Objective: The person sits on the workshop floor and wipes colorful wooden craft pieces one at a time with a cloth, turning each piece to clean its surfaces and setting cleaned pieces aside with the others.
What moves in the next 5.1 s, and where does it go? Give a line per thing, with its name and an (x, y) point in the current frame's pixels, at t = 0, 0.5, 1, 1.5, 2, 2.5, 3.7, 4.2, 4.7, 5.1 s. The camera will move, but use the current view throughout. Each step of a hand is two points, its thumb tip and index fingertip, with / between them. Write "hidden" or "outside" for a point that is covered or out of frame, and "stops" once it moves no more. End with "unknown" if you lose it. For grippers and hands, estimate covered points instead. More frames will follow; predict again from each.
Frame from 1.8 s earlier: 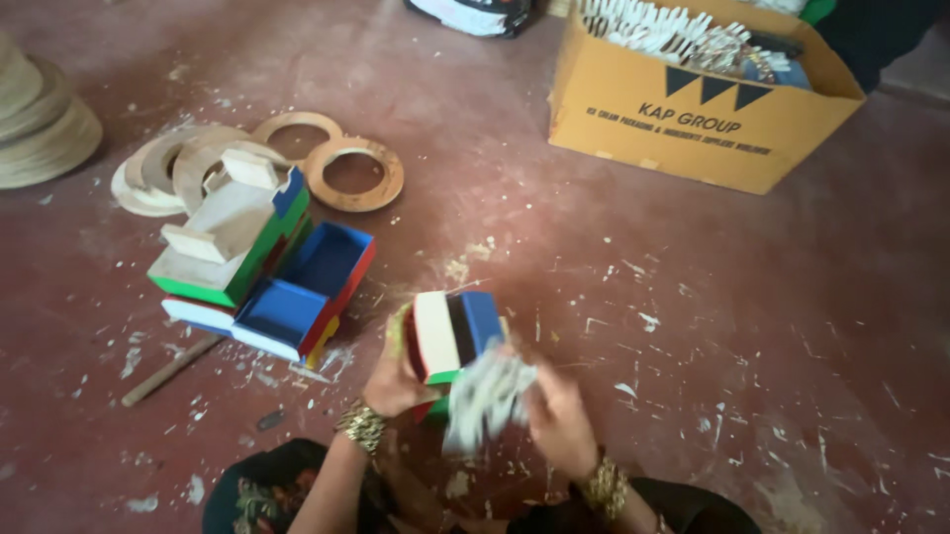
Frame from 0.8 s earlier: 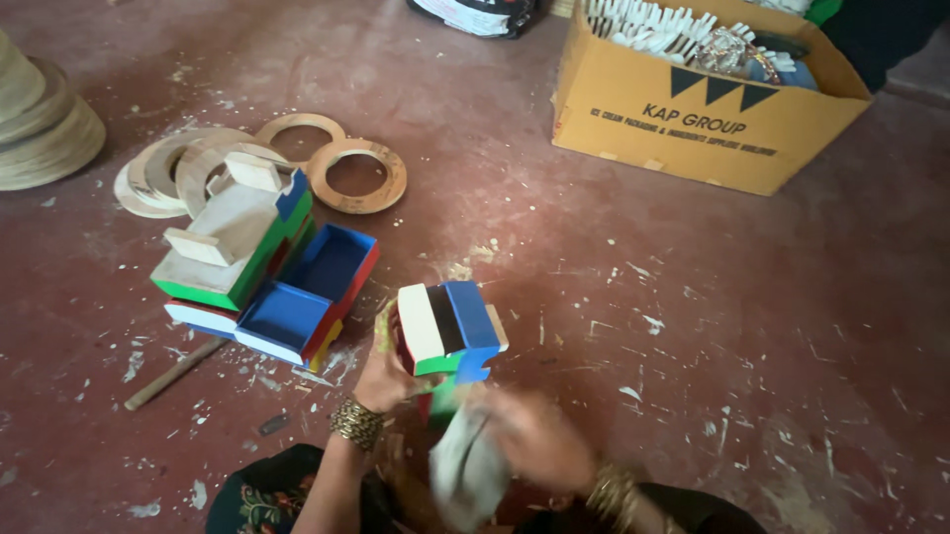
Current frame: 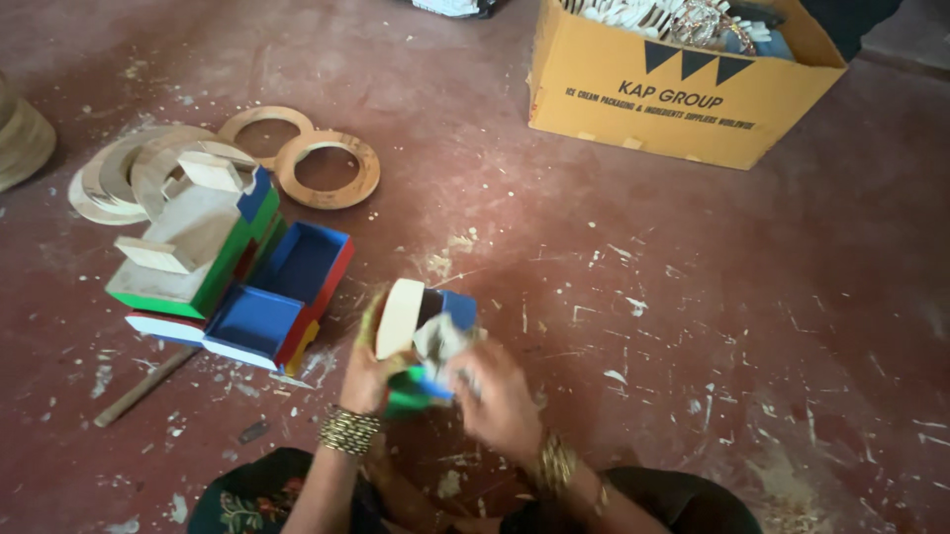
green, blue and red wooden toy truck: (422, 341) (420, 345) (459, 317) (462, 339) (447, 348) (436, 320) (387, 352) (379, 375) (390, 358) (375, 351)
off-white cloth rag: (442, 346) (437, 334) (470, 360) (436, 298) (451, 307) (436, 418) (365, 397) (383, 345) (377, 368) (442, 358)
left hand: (412, 355)/(384, 295) (413, 359)/(392, 302) (441, 334)/(442, 283) (449, 332)/(452, 301) (424, 331)/(434, 297) (409, 325)/(405, 285) (351, 299)/(343, 309) (356, 307)/(350, 313) (350, 303)/(344, 312) (338, 291)/(334, 302)
right hand: (442, 386)/(443, 380) (430, 379)/(432, 324) (470, 381)/(472, 361) (453, 326)/(448, 306) (477, 320)/(465, 307) (462, 398)/(459, 396) (384, 428)/(375, 420) (401, 365)/(395, 354) (387, 398)/(375, 367) (441, 371)/(449, 337)

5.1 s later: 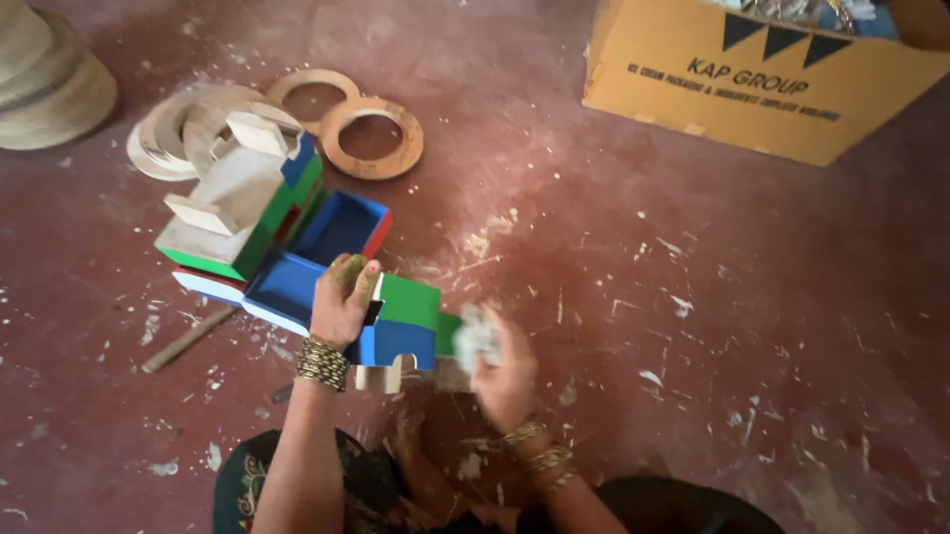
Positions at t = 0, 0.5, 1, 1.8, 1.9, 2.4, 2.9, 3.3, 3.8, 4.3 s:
green, blue and red wooden toy truck: (408, 326) (419, 323) (425, 316) (423, 316) (426, 313) (432, 310) (418, 309) (419, 313) (411, 315) (421, 330)
off-white cloth rag: (475, 340) (520, 346) (475, 369) (459, 364) (462, 363) (481, 354) (494, 358) (480, 346) (479, 348) (463, 314)
left hand: (376, 263)/(371, 274) (369, 257)/(360, 274) (370, 253)/(363, 271) (388, 259)/(375, 274) (401, 260)/(381, 272) (407, 256)/(385, 266) (386, 253)/(374, 270) (389, 256)/(372, 273) (372, 259)/(361, 278) (401, 273)/(386, 279)
right hand: (472, 353)/(484, 319) (512, 348)/(517, 324) (471, 390)/(463, 370) (448, 375)/(453, 346) (452, 382)/(449, 353) (410, 387)/(409, 376) (524, 339)/(524, 313) (485, 368)/(491, 339) (516, 348)/(511, 338) (455, 344)/(460, 324)

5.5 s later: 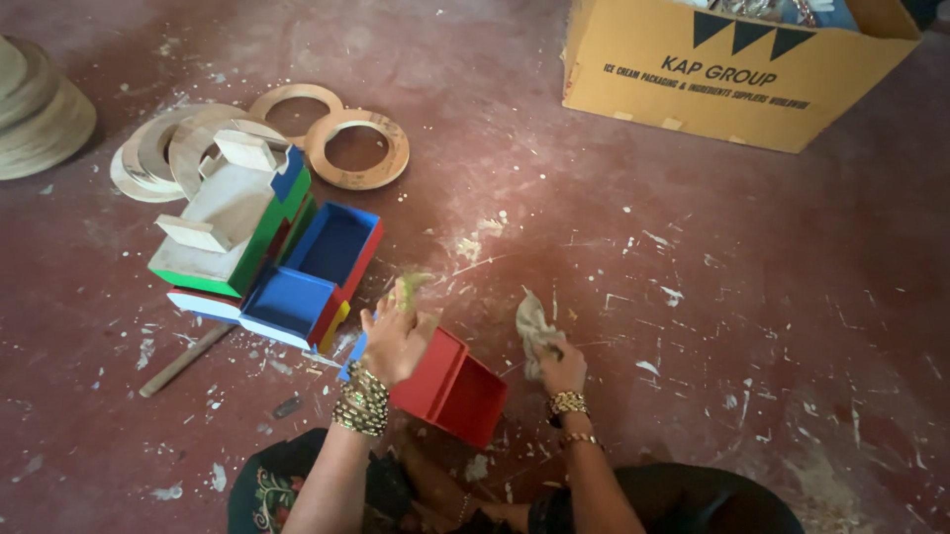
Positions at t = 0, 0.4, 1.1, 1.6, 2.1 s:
green, blue and red wooden toy truck: (432, 375) (434, 382) (431, 365) (434, 367) (464, 328)
off-white cloth rag: (536, 332) (462, 341) (455, 382) (471, 384) (543, 350)
left hand: (438, 314)/(420, 275) (441, 326)/(448, 304) (418, 322)/(426, 309) (434, 323)/(404, 288) (478, 376)/(476, 309)
right hand: (535, 344)/(542, 335) (473, 358)/(473, 330) (439, 390)/(450, 356) (479, 419)/(470, 404) (572, 359)/(568, 351)

